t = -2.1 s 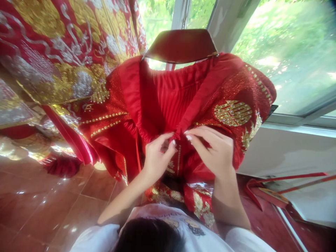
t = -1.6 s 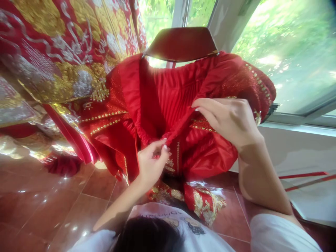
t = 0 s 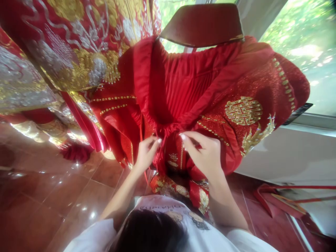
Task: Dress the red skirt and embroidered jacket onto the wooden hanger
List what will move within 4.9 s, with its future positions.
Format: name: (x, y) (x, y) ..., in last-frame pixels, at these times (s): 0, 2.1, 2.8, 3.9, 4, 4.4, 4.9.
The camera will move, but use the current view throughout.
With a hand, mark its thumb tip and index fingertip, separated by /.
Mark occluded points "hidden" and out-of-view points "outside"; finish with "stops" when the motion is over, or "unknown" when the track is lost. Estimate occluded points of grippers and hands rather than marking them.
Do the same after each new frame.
red pleated skirt with drawstring: (186, 122) (172, 126) (177, 124) (177, 124) (174, 125) (166, 117) (178, 123)
left hand: (161, 140)/(161, 145) (139, 155)/(141, 163) (171, 128)/(167, 125) (119, 137)/(122, 160) (120, 137)/(125, 159) (122, 139)/(126, 160) (139, 146)/(140, 161)

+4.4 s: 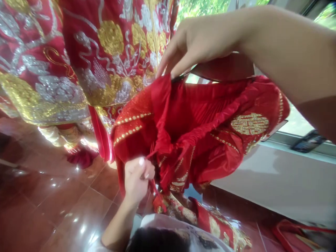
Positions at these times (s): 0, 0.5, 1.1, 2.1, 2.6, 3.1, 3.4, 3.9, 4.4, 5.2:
red pleated skirt with drawstring: (189, 140) (196, 144) (205, 140) (200, 139) (205, 142) (202, 142) (209, 149) (201, 146) (211, 154) (224, 160)
left hand: (145, 156)/(142, 177) (154, 162)/(152, 177) (182, 139)/(173, 131) (174, 181)/(178, 182) (178, 158)/(177, 153) (178, 174)/(181, 173) (129, 165)/(125, 165) (179, 145)/(171, 137) (199, 129)/(196, 130) (188, 94)/(185, 101)
right hand: (173, 75)/(158, 75) (169, 85)/(163, 85) (192, 161)/(193, 154) (176, 168)/(172, 173) (180, 174)/(181, 184) (184, 173)/(182, 178) (225, 165)/(225, 167) (200, 143)/(201, 143) (211, 127)/(211, 137) (252, 137)/(235, 137)

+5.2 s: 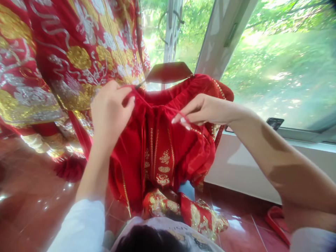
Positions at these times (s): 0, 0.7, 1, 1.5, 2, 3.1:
red pleated skirt with drawstring: (165, 140) (164, 139) (164, 137) (164, 136) (163, 136) (164, 133)
left hand: (135, 96)/(133, 100) (164, 103)/(154, 109) (156, 104)/(151, 109) (139, 105)/(137, 111) (131, 95)/(130, 97) (125, 87)/(128, 88)
right hand: (178, 121)/(174, 124) (162, 97)/(158, 99) (159, 98)/(155, 101) (179, 103)/(178, 105) (184, 97)/(183, 92) (225, 88)/(225, 103)

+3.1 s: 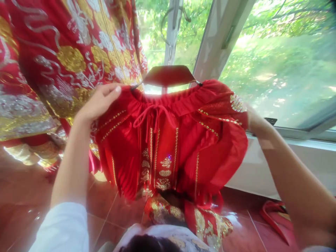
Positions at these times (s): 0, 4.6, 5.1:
red pleated skirt with drawstring: (168, 140) (167, 157) (167, 157)
red and gold embroidered jacket: (186, 216) hidden (91, 109)
right hand: (229, 92)/(229, 107) (116, 94)/(113, 89) (134, 71)/(117, 39)

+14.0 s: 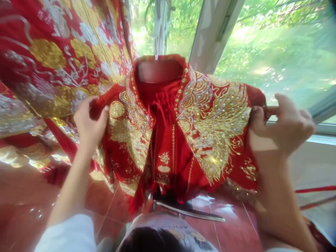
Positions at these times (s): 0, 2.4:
red and gold embroidered jacket: (176, 130) (162, 134)
left hand: (110, 112)/(102, 104) (103, 116)/(100, 115)
right hand: (257, 112)/(277, 96) (218, 113)/(225, 99)

